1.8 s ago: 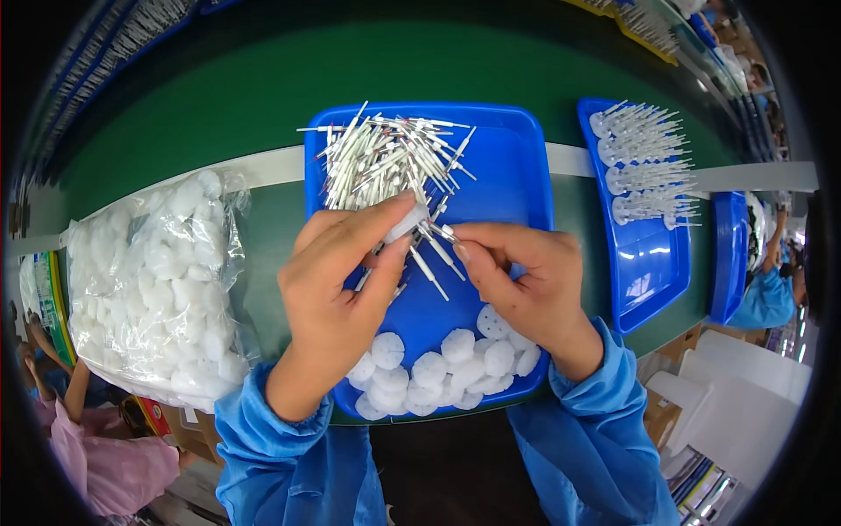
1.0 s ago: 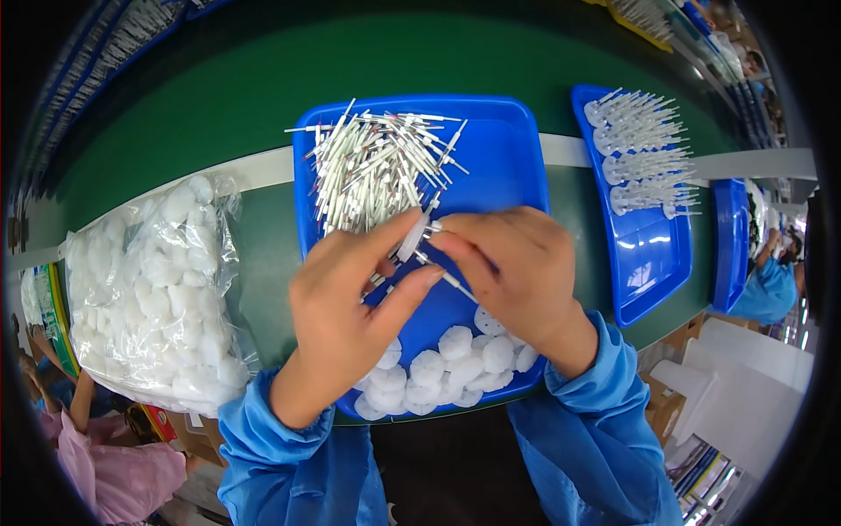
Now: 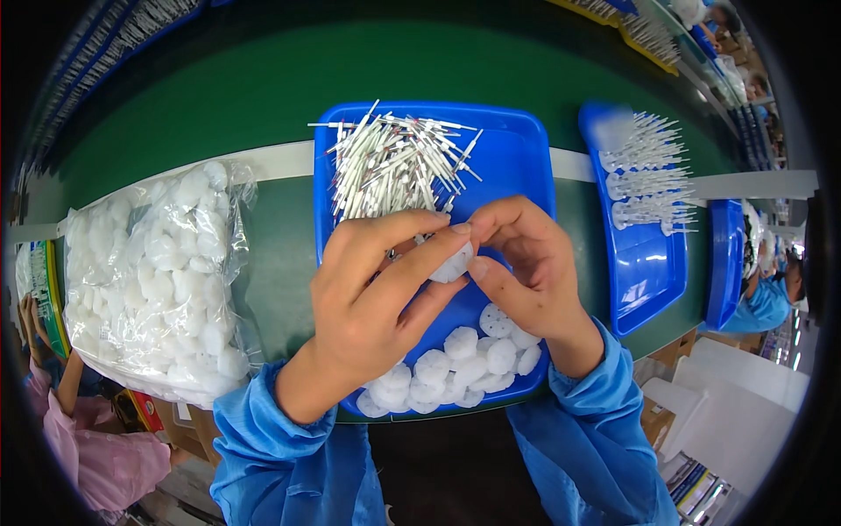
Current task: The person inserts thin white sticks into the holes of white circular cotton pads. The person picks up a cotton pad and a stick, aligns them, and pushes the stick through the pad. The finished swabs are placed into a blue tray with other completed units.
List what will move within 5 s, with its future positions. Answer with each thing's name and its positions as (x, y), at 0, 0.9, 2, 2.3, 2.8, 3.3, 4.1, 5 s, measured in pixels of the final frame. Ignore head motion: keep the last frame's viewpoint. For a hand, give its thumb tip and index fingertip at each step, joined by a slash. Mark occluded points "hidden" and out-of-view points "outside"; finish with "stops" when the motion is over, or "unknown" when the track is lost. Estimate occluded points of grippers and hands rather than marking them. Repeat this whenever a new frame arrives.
white perforated round pad: (449, 258) (459, 266) (417, 248) (418, 239) (411, 222) (432, 239) (426, 245) (448, 255)
thin white stick: hidden hidden hidden (467, 254) (459, 244) (454, 234) (451, 237) hidden
left hand: (443, 277)/(460, 232) (442, 281)/(468, 232) (416, 250)/(431, 220) (415, 250)/(429, 207) (408, 246)/(416, 203) (419, 256)/(437, 218) (426, 266)/(429, 222) (443, 282)/(451, 227)
right hand: (465, 267)/(468, 230) (474, 266)/(480, 245) (492, 155)/(489, 150) (476, 261)/(466, 242) (468, 261)/(462, 239) (457, 245)/(466, 235) (455, 251)/(463, 237) (468, 260)/(467, 232)

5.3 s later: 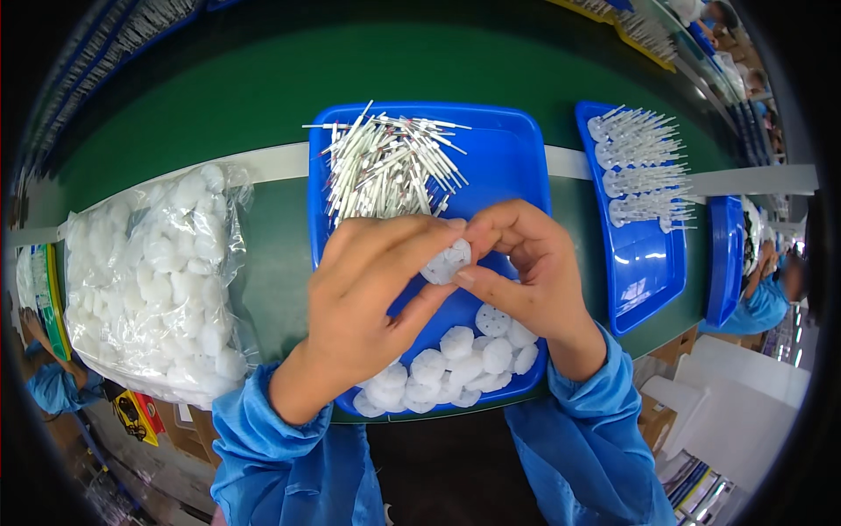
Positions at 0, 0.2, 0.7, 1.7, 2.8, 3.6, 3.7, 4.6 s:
white perforated round pad: (445, 260) (424, 250) (360, 207) (406, 226) (420, 237) (439, 261) (442, 264) (447, 258)
left hand: (437, 283)/(453, 232) (419, 279)/(430, 231) (352, 230)/(372, 172) (393, 244)/(407, 206) (428, 266)/(420, 211) (433, 288)/(449, 230) (434, 288)/(453, 232) (407, 285)/(445, 227)
right hand: (458, 269)/(465, 237) (473, 278)/(477, 257) (465, 263)/(457, 251) (454, 254)/(448, 233) (450, 255)/(456, 227) (461, 258)/(461, 238) (458, 257)/(460, 237) (479, 279)/(476, 263)

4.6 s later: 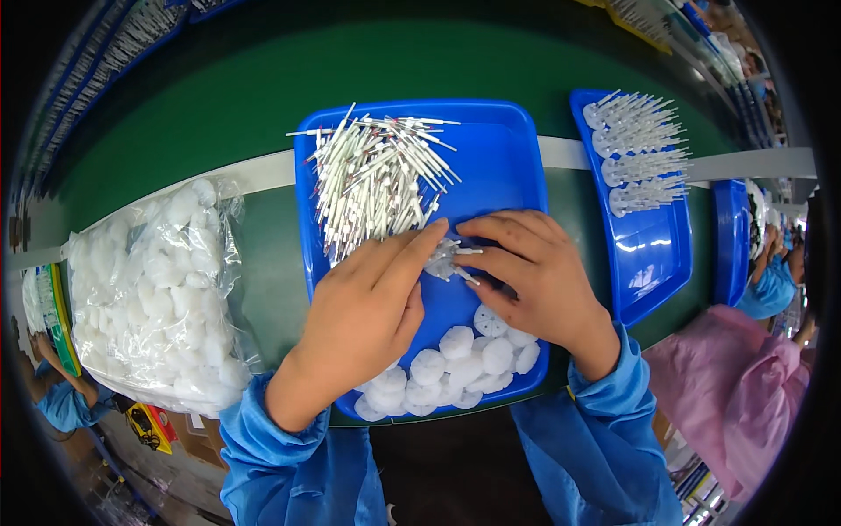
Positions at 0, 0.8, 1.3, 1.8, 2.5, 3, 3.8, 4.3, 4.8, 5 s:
white perforated round pad: (442, 258) (452, 274) (623, 234) stops
white perforated round pad: hidden hidden hidden hidden (392, 289) (397, 228) (411, 247) (433, 264) stops
thin white stick: hidden hidden (393, 287) (396, 289) (485, 295) (452, 249) (432, 235) hidden hidden hidden
left hand: (404, 286)/(438, 226) (423, 275)/(428, 266) (377, 288)/(388, 274) (372, 300)/(384, 284) (390, 307)/(404, 258) (400, 247)/(398, 200) (400, 264)/(414, 219) (414, 278)/(407, 283) (433, 283)/(419, 285) (431, 285)/(419, 288)
right hand: (477, 277)/(473, 261) (474, 276)/(480, 265) (626, 248)/(632, 240) (631, 264)/(634, 264) (478, 294)/(495, 280) (450, 261)/(451, 241) (437, 251)/(444, 235) (447, 272)/(441, 234) (448, 272)/(447, 247) (448, 281)/(444, 248)

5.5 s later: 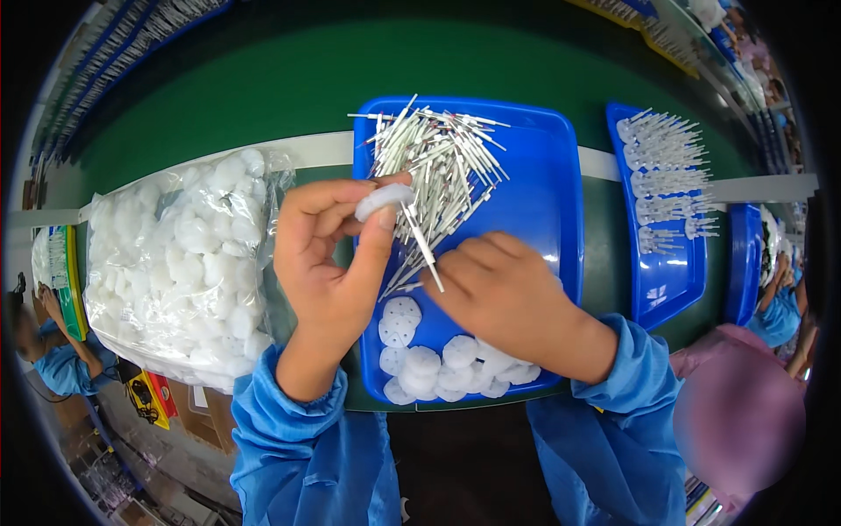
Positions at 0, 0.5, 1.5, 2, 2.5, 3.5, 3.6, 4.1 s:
white perforated round pad: (384, 201) (402, 205) (446, 232) (450, 237) (461, 244) (485, 270) (485, 273) (452, 251)
thin white stick: (422, 243) (436, 248) (476, 265) (470, 246) hidden hidden hidden (469, 303)
thin white stick: hidden (461, 271) (480, 242) (478, 230) hidden hidden hidden (478, 298)
left hand: (388, 215)/(360, 188) (408, 215)/(397, 186) (438, 244)/(456, 205) (445, 256)/(455, 212) (472, 274)/(468, 216) (471, 284)/(493, 237) (473, 287)/(494, 241) (457, 266)/(468, 231)
right hand: (460, 297)/(443, 281) (481, 273)/(480, 266) (476, 260)/(483, 242) (480, 244)/(491, 237) (490, 254)/(494, 220) (491, 271)/(495, 235) (493, 268)/(496, 239) (504, 135)/(506, 133)

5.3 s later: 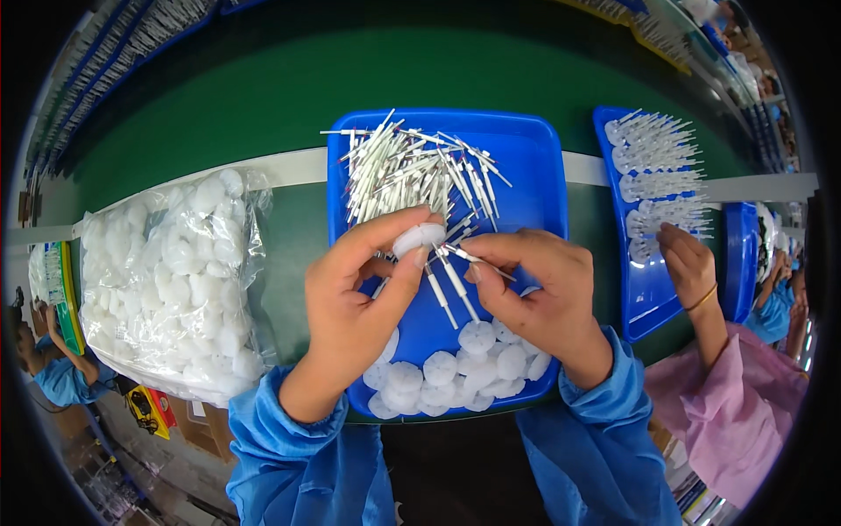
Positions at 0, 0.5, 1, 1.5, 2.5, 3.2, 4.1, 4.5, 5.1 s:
white perforated round pad: (419, 239) (423, 243) (433, 254) (437, 259) (428, 273) (425, 256) (425, 252) (429, 251) (461, 263)
thin white stick: (476, 260) (458, 256) (454, 243) (454, 265) (453, 314) (462, 292) hidden hidden hidden
thin white stick: hidden hidden hidden hidden (485, 165) (471, 273) (449, 252) (457, 241) hidden
left hand: (417, 255)/(421, 211) (417, 259)/(431, 219) (424, 276)/(435, 235) (447, 288)/(439, 231) (436, 292)/(447, 249) (418, 269)/(433, 229) (416, 271)/(431, 235) (428, 266)/(434, 226) (462, 282)/(476, 240)
right hand: (473, 271)/(466, 246) (456, 275)/(460, 254) (459, 257)/(466, 249) (467, 266)/(469, 231) (507, 191)/(511, 169) (475, 285)/(469, 265) (451, 264)/(466, 261) (460, 260)/(472, 252) (476, 277)/(479, 236)

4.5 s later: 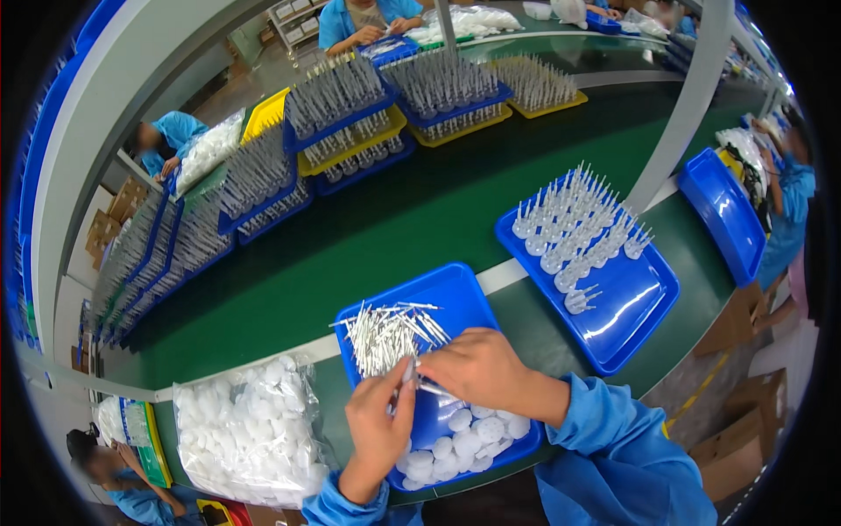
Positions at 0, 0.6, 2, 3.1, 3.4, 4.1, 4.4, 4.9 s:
white perforated round pad: (409, 371) (423, 372) (444, 386) (449, 390) (446, 390) (411, 377) (414, 380) (405, 371)
left hand: (412, 380)/(406, 356) (434, 383)/(420, 356) (442, 402)/(432, 369) (445, 404)/(430, 373) (446, 409)/(436, 377) (404, 386)/(412, 359) (409, 397)/(412, 360) (405, 385)/(402, 358)
right hand: (428, 371)/(434, 364) (438, 377)/(429, 353) (455, 394)/(448, 373) (456, 394)/(451, 374) (457, 376)/(460, 374) (445, 371)/(444, 356) (448, 380)/(439, 369) (451, 382)/(442, 370)

